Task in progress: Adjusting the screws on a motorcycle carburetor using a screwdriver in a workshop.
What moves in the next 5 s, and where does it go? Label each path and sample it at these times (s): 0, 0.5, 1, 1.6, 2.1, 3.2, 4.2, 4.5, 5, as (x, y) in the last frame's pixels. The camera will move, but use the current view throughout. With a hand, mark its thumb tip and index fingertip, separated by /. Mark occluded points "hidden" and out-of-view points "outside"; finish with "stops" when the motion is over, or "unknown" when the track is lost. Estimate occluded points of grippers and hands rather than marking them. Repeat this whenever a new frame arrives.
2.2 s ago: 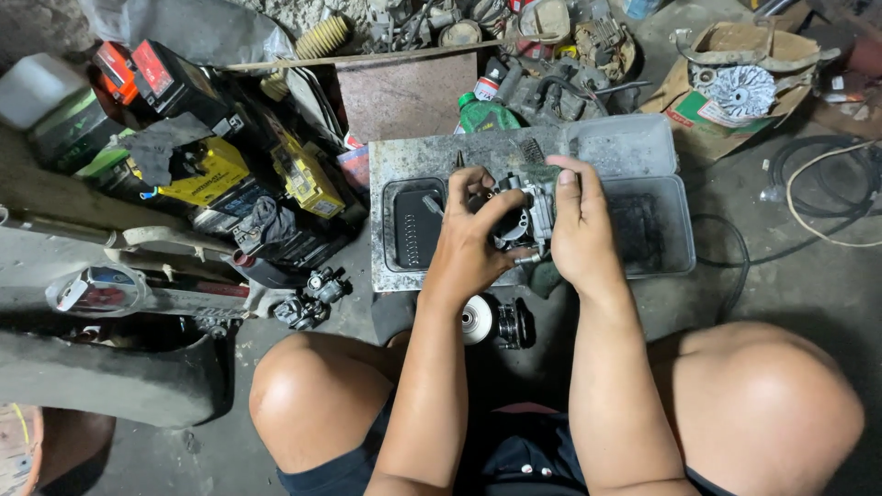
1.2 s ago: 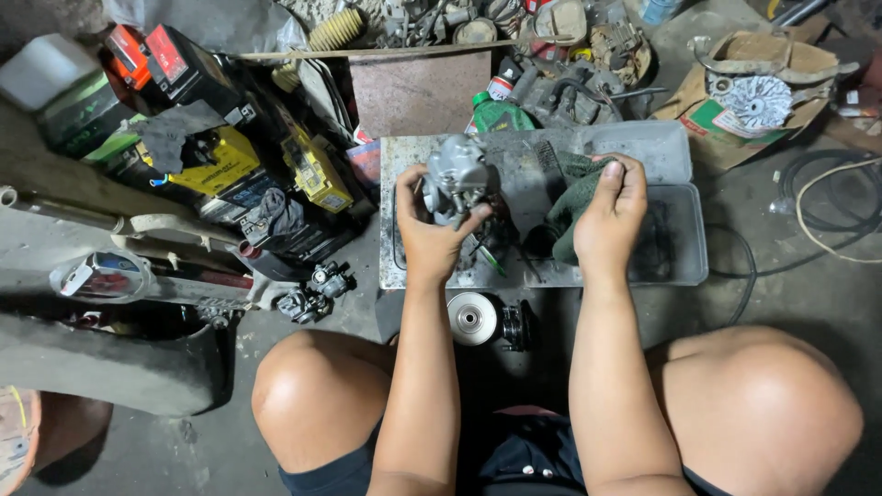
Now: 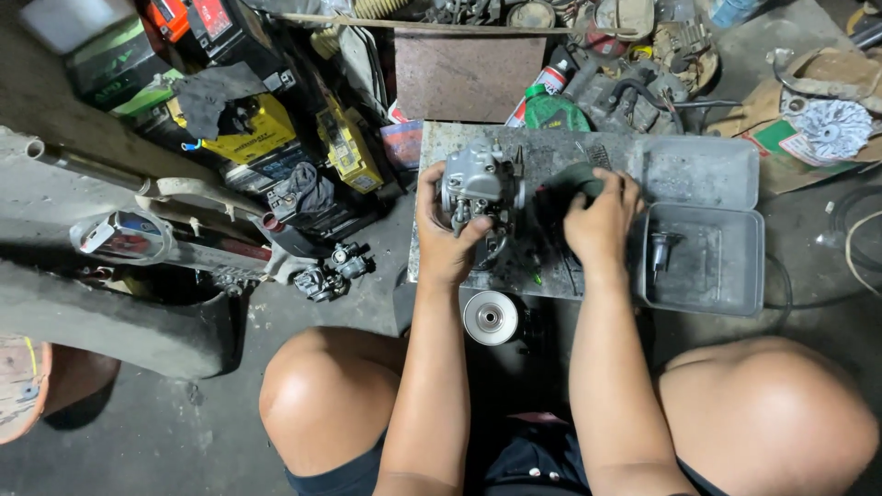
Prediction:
silver metal carburetor: (480, 196) (470, 199) (466, 201) (493, 217) (513, 219) (535, 246) (526, 214) stops
red and black screwdriver: hidden hidden (567, 179) (640, 182) (616, 212) (611, 215) (708, 269) (675, 254) (647, 249)
left hand: (490, 222)/(445, 169) (463, 217)/(439, 168) (442, 214)/(420, 172) (461, 224)/(479, 199) (498, 243)/(492, 166) (488, 196)/(555, 211) (496, 191)/(498, 185) (500, 190)/(499, 182) (491, 181)/(488, 184)
right hand: (581, 195)/(598, 174) (541, 226)/(571, 208) (568, 192)/(579, 183) (590, 189)/(597, 167) (549, 252)/(573, 224) (580, 238)/(576, 210) (671, 288)/(629, 274) (636, 268)/(606, 259) (593, 271)/(567, 219)

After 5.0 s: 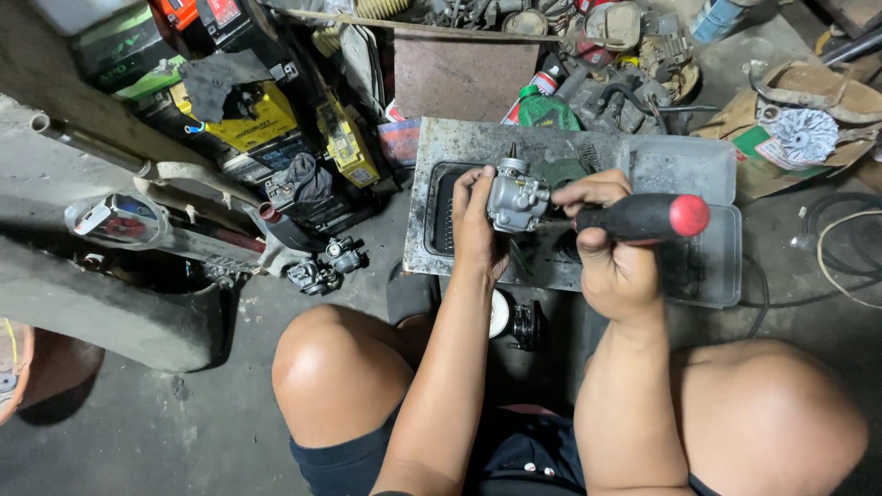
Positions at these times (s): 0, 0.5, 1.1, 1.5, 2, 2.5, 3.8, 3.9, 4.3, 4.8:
silver metal carburetor: (517, 200) (519, 202) (515, 203) (514, 204) (517, 203) (522, 202) (541, 210) (539, 210) (533, 209) (527, 209)
red and black screwdriver: (634, 219) (624, 213) (655, 250) (662, 252) (671, 252) (674, 257) (697, 271) (695, 272) (672, 273) (657, 272)
left hand: (488, 169)/(485, 173) (485, 166)/(480, 193) (477, 173)/(484, 182) (475, 175)/(482, 185) (479, 176)/(485, 178) (485, 175)/(496, 175) (507, 175)/(517, 184) (504, 176)/(515, 179) (502, 177)/(510, 182) (498, 174)/(507, 181)
right hand: (585, 237)/(560, 195) (559, 233)/(701, 188) (680, 273)/(689, 237) (716, 280)/(673, 241) (728, 277)/(682, 241) (748, 293)/(679, 251) (755, 313)/(729, 261) (756, 307)/(712, 260) (777, 295)/(685, 251) (754, 283)/(654, 273)

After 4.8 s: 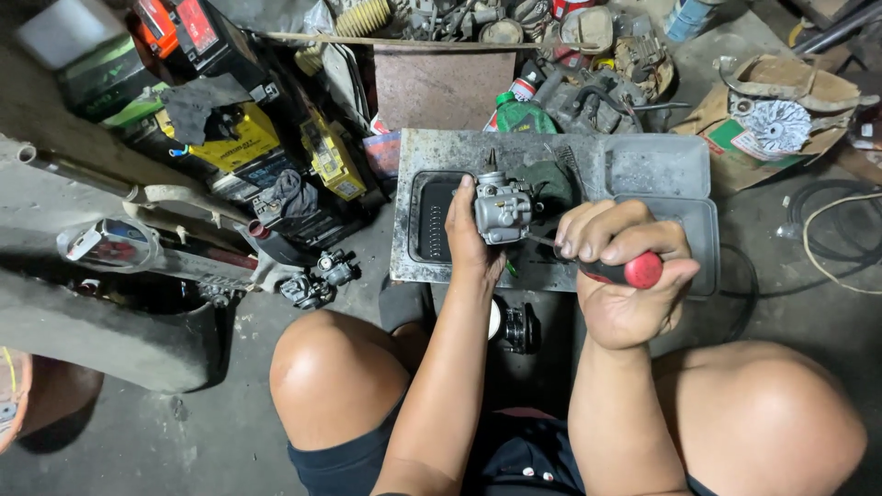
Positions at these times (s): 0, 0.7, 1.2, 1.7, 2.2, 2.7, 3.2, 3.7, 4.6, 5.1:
silver metal carburetor: (502, 211) (498, 208) (499, 209) (493, 209) (484, 208) (478, 206) (476, 206) (478, 206) (479, 208) (490, 207)
red and black screwdriver: (611, 263) (598, 262) (590, 265) (583, 264) (571, 251) (565, 238) (559, 242) (562, 237) (565, 236) (569, 245)
left hand: (471, 179)/(481, 184) (468, 176)/(483, 177) (467, 176)/(478, 185) (460, 175)/(470, 187) (449, 177)/(459, 190) (443, 176)/(453, 191) (440, 176)/(451, 194) (441, 176)/(450, 196) (443, 175)/(453, 195) (455, 177)/(462, 198)
right hand: (697, 268)/(609, 264) (631, 311)/(629, 245) (603, 304)/(636, 248) (592, 304)/(627, 244) (603, 300)/(598, 228) (632, 257)/(562, 214) (644, 288)/(541, 230) (579, 275)/(592, 209) (618, 262)/(567, 217) (632, 268)/(536, 234)

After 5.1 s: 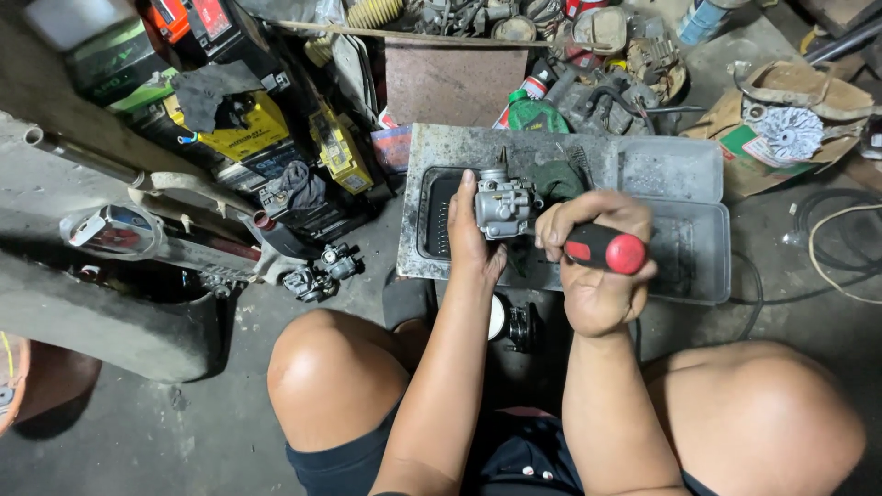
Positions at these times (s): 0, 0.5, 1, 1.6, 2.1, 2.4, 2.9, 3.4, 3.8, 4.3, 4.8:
silver metal carburetor: (503, 207) (511, 206) (513, 208) (512, 206) (513, 207) (513, 206) (510, 205) (513, 203) (512, 203) (499, 200) (454, 193)
red and black screwdriver: (593, 247) (611, 244) (611, 246) (604, 240) (611, 244) (588, 235) (609, 234) (623, 239) (647, 234) (650, 222) (585, 177)
left hand: (469, 175)/(475, 197) (478, 175)/(484, 194) (480, 173)/(486, 194) (480, 173)/(485, 193) (479, 174)/(486, 194) (479, 173)/(485, 194) (475, 173)/(480, 197) (477, 172)/(479, 196) (477, 172)/(478, 199) (466, 169)/(471, 197) (413, 164)/(439, 172)
right hand: (660, 272)/(557, 235) (656, 305)/(638, 181) (598, 275)/(621, 205) (646, 255)/(580, 203) (651, 288)/(595, 185) (611, 266)/(559, 210) (577, 253)/(559, 223) (586, 253)/(567, 226) (608, 241)/(585, 218) (620, 224)/(595, 206) (568, 203)/(585, 193)

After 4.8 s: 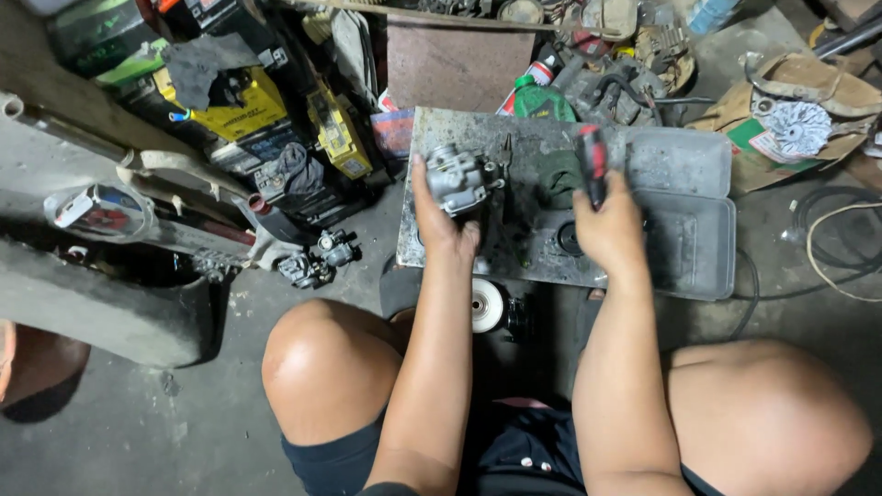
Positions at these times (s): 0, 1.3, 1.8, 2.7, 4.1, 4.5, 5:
silver metal carburetor: (459, 180) (453, 184) (456, 182) (442, 182) (429, 192) (439, 193) (466, 196)
red and black screwdriver: (593, 168) (527, 199) stops
left hand: (418, 150)/(444, 159) (405, 146)/(440, 150) (412, 149)/(444, 154) (393, 146)/(427, 152) (385, 159)/(418, 150) (398, 160)/(428, 149) (430, 162)/(454, 158)
right hand: (575, 194)/(592, 184) (541, 223)/(549, 213) (571, 240)/(573, 226) (533, 255)/(527, 253) (511, 226)/(512, 214) (512, 246)/(517, 236) (543, 236)/(543, 226)

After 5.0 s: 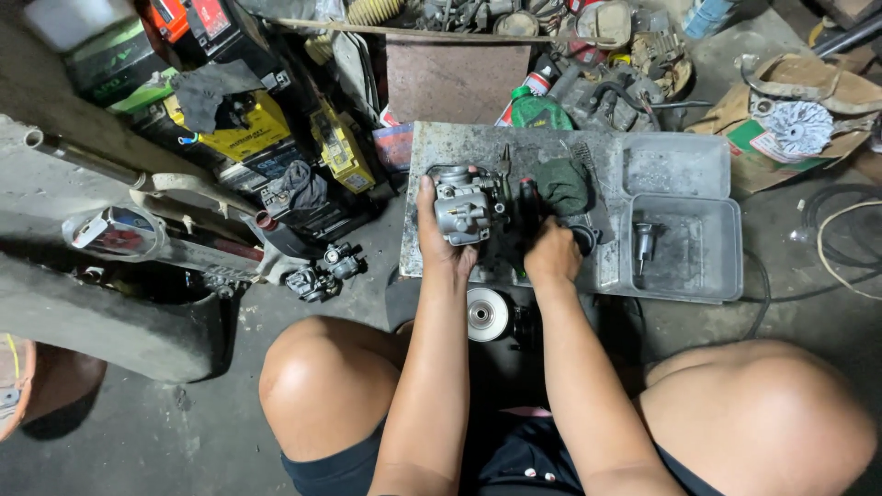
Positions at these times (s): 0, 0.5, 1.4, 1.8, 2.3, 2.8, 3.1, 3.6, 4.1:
silver metal carburetor: (464, 205) (485, 210) (516, 217) (519, 216) (517, 215) (519, 216) (522, 216) (518, 213) (513, 210)
red and black screwdriver: (531, 209) (556, 171) (646, 184) (630, 186) (619, 201) (643, 196) (645, 204) (651, 214) (645, 220)
left hand: (428, 174)/(452, 169) (452, 175)/(470, 174) (492, 182)/(496, 180) (498, 179)/(497, 178) (499, 180)/(495, 185) (502, 177)/(494, 181) (508, 176)/(497, 178) (502, 175)/(491, 178) (497, 171)/(486, 173)
right hand: (545, 242)/(545, 232) (552, 210)/(561, 196) (571, 195)/(597, 172) (563, 194)/(584, 173) (552, 203)/(571, 187) (572, 188)/(600, 175) (564, 194)/(586, 190) (573, 199)/(594, 198) (574, 213)/(609, 199)

